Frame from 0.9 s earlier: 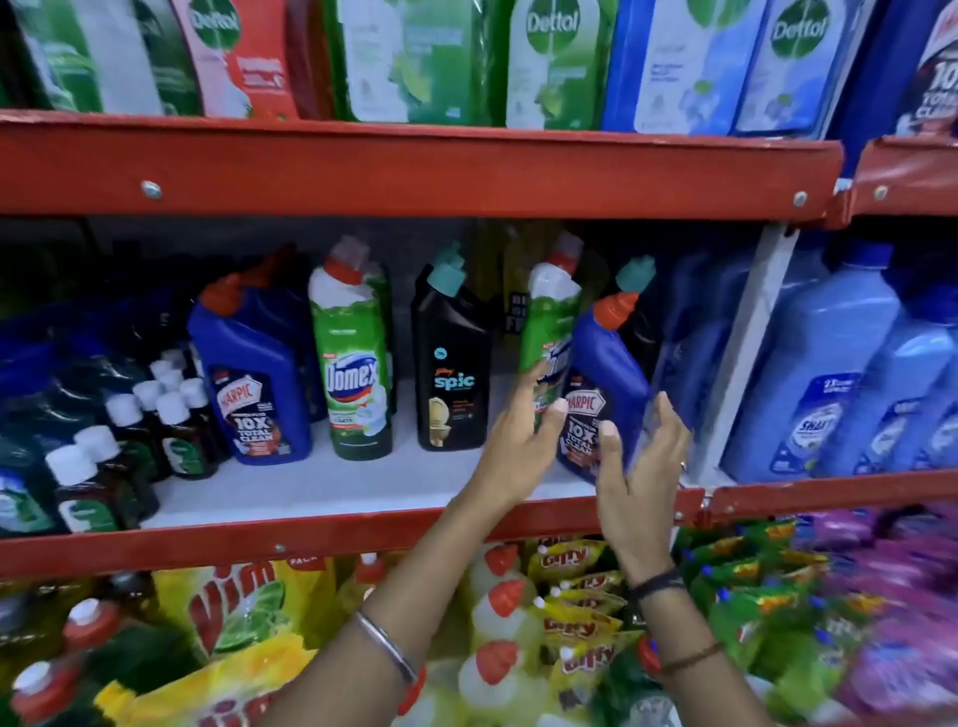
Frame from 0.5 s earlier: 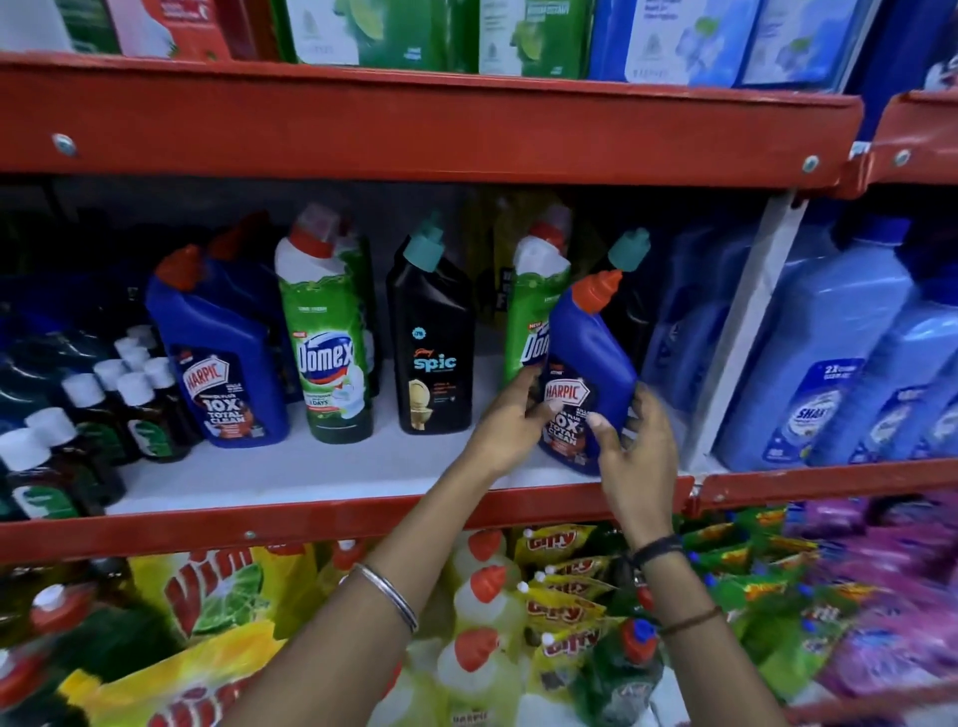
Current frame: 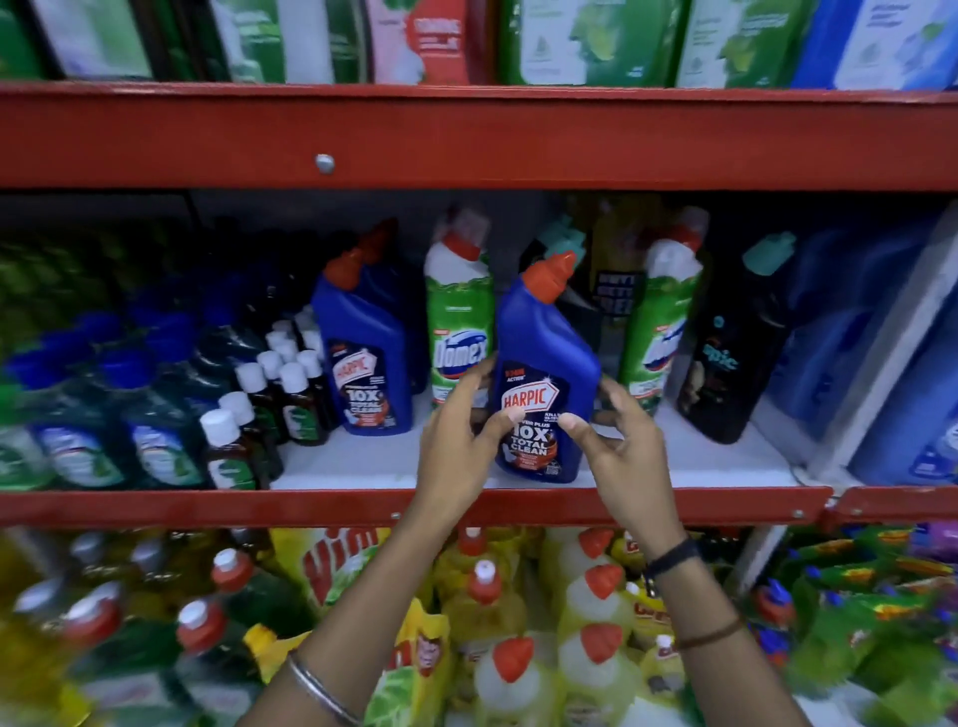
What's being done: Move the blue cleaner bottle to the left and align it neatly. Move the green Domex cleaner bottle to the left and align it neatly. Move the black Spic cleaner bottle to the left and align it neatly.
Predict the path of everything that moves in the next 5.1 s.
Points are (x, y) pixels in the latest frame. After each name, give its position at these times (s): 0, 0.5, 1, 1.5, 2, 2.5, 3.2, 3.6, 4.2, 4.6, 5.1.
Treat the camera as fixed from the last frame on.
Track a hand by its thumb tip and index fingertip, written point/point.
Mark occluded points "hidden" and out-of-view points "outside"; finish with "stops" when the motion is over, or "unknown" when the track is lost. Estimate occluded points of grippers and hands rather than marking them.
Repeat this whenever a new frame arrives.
blue Harpic cleaner bottle: (542, 381) (357, 385) stops
green Domex cleaner bottle: (659, 322) (659, 322) (659, 322) (661, 323) (661, 336) (542, 343) (465, 356) stops
black Spic cleaner bottle: (735, 351) (735, 351) (735, 351) (735, 351) (735, 351) (735, 351) (735, 351) (735, 351) (736, 345) (726, 348) (590, 363)
left hand: (520, 406)/(502, 359) (339, 413)/(306, 351) (368, 405)/(371, 365) (650, 405)/(638, 355) (652, 407)/(623, 346) (514, 413)/(494, 358) (446, 425)/(423, 370) (586, 411)/(591, 373) (697, 369)/(693, 353) (687, 393)/(677, 338) (556, 423)/(539, 350)
right hand: (562, 410)/(579, 369) (380, 414)/(390, 367) (465, 403)/(466, 388) (684, 349)/(681, 338) (669, 376)/(687, 340) (546, 392)/(568, 356) (475, 396)/(499, 361) (653, 400)/(663, 374) (720, 381)/(757, 358) (720, 392)/(759, 366) (598, 409)/(627, 374)

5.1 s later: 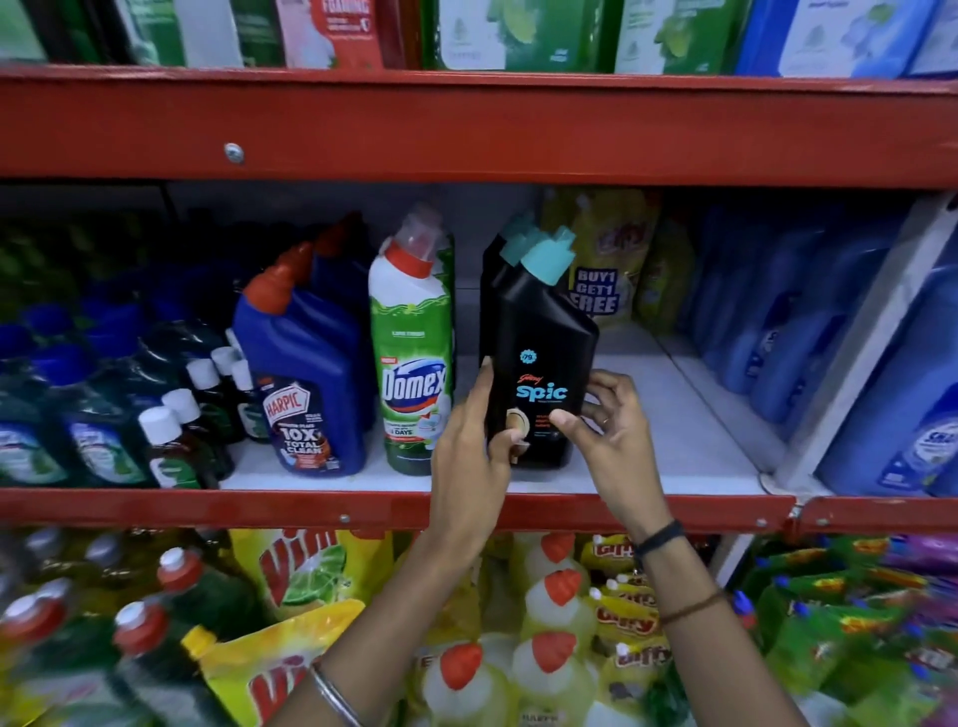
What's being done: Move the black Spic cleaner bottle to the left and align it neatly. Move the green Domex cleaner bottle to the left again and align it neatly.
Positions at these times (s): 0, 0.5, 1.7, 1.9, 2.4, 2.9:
green Domex cleaner bottle: (412, 355) (412, 355) (409, 352) (410, 353) (401, 355) (389, 359)
left hand: (508, 426)/(487, 350) (508, 428)/(482, 365) (375, 417)/(376, 361) (366, 413)/(371, 360) (349, 417)/(370, 359) (189, 414)/(233, 360)
right hand: (551, 412)/(579, 376) (545, 415)/(563, 395) (418, 447)/(440, 388) (423, 423)/(439, 374) (426, 422)/(443, 377) (306, 422)/(359, 381)

